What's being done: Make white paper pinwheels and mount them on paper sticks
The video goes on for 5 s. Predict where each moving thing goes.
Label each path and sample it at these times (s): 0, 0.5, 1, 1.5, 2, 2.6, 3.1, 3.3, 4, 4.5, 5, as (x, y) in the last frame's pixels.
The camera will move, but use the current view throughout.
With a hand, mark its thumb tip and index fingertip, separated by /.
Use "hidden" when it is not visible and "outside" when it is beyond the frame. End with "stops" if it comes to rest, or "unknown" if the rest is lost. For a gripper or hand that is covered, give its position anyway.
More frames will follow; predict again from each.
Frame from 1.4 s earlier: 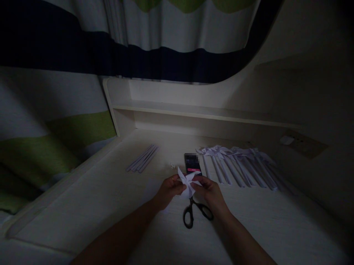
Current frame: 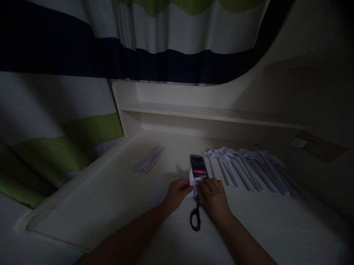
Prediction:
white paper pinwheel head: (194, 184) (194, 185) (194, 185) (200, 184) (201, 184) (204, 183) (205, 183) (206, 182) (205, 183) (204, 183) (203, 185)
rolled white paper stick: hidden hidden hidden (170, 159) (177, 184) (181, 199) (184, 203) (183, 203) (184, 201) stops
left hand: (195, 188)/(194, 188) (156, 165)/(155, 162) unknown
right hand: (198, 187)/(196, 184) (201, 186)/(199, 184) (200, 186)/(199, 185) (206, 183)/(205, 184) (206, 184)/(205, 185) (209, 182)/(209, 183) (210, 183)/(209, 183) (210, 183)/(209, 183) (211, 185)/(209, 183) (212, 186)/(209, 184) (209, 184)/(209, 187)

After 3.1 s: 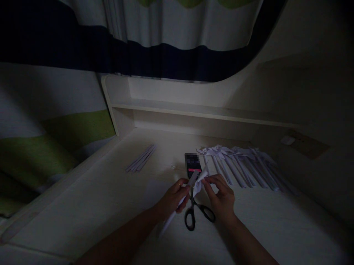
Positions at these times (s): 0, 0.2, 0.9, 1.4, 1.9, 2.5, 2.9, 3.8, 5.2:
white paper pinwheel head: (200, 183) (200, 181) (200, 183) (198, 182) (197, 184) (194, 180) (167, 160) (203, 141) (206, 150)
rolled white paper stick: (178, 204) (178, 204) (177, 201) (180, 199) (180, 200) (177, 207) (174, 197) (207, 163) (210, 168)
left hand: (190, 186)/(192, 188) (190, 187)/(191, 188) (191, 189)/(191, 189) (191, 191)/(193, 192) (192, 192)/(192, 196) (189, 186)/(190, 188) (171, 172)/(173, 174) (181, 178)/(182, 176) (186, 184)/(186, 182)
right hand: (205, 183)/(203, 182) (205, 182)/(203, 183) (206, 184)/(204, 182) (207, 186)/(204, 183) (204, 183)/(203, 187) (204, 183)/(203, 181) (188, 193)/(188, 199) (206, 173)/(207, 172) (215, 171)/(216, 175)

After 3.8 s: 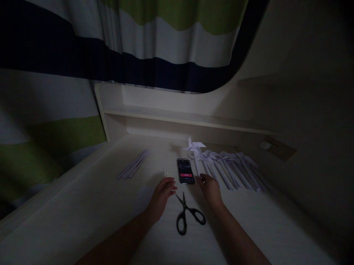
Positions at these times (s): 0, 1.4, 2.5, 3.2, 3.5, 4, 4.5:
white paper pinwheel head: (194, 147) (197, 156) stops
white paper square: (145, 202) (145, 202) (145, 202) (150, 206) (150, 205) (147, 204) (154, 209)
left hand: (173, 183)/(174, 181) (178, 189)/(178, 187) (158, 181)/(157, 177) (157, 200)/(158, 189) (158, 197)/(160, 191) (155, 184)/(152, 190) (160, 187)/(159, 188)
right hand: (197, 177)/(198, 177) (205, 176)/(206, 179) (197, 182)/(196, 182) (181, 199)/(179, 203) (174, 207)/(171, 206) (163, 218)/(159, 215) (161, 213)/(161, 202)

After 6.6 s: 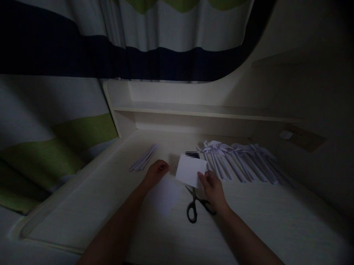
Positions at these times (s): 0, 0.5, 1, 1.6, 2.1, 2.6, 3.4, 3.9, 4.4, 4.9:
white paper square: (191, 171) (184, 181) (184, 181) (187, 179) (191, 175) (192, 188) (178, 169) (172, 163) (182, 171) (180, 171)
black-handled scissors: (196, 202) (196, 202) (196, 202) (196, 202) (196, 202) (196, 202) (196, 205) (197, 184) (188, 199) (186, 197)
left hand: (169, 170)/(168, 169) (187, 184)/(182, 182) unknown
right hand: (199, 174)/(202, 181) (185, 188)/(185, 186) (187, 186)/(186, 184) (196, 174)/(195, 177) (201, 173)/(207, 180) (200, 177)/(203, 183) (201, 203)/(201, 197) (203, 185)/(201, 182) (186, 188)/(187, 182) (182, 194)/(183, 186)

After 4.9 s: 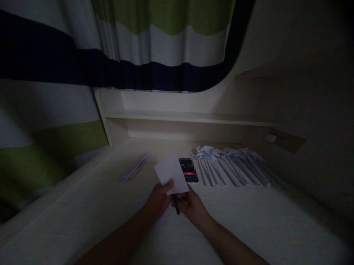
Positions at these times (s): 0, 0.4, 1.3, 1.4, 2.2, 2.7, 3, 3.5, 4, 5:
white paper square: (171, 177) (175, 177) (182, 179) (178, 175) (163, 165) (164, 164) (165, 164) (164, 164) (167, 166) (165, 168)
black-handled scissors: (176, 202) (198, 178) (203, 180) (202, 180) (183, 196) (183, 195) (182, 195) (182, 195) (183, 194) (182, 197)
right hand: (174, 203)/(176, 193) (193, 176)/(192, 175) (193, 180)/(197, 174) (192, 178)/(195, 175) (176, 201)/(176, 195) (176, 199)/(178, 197) (176, 199)/(179, 197) (176, 199)/(179, 200) (176, 199)/(180, 199) (174, 201)/(179, 202)

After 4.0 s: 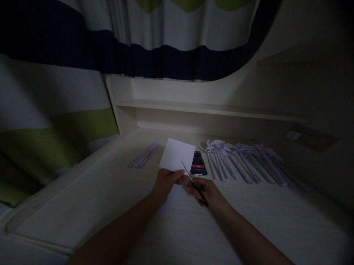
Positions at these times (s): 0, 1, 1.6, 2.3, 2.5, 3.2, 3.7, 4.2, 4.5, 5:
white paper square: (178, 156) (176, 158) (194, 183) (192, 168) (189, 165) (166, 152) (169, 153) stops
black-handled scissors: (194, 184) (193, 187) (219, 167) (217, 170) (215, 172) (194, 184) stops
left hand: (185, 170)/(187, 177) (176, 163)/(179, 167) (188, 182)/(190, 177) (195, 182)/(197, 182) (190, 177)/(192, 182) (176, 163)/(178, 167) (179, 165)/(180, 169) (180, 166)/(182, 172) stops
right hand: (185, 188)/(189, 189) (184, 190)/(188, 191) (210, 167)/(205, 167) (206, 172)/(210, 166) (204, 171)/(208, 166) (188, 190)/(187, 183) (186, 191)/(186, 185) (187, 190)/(187, 186) stops

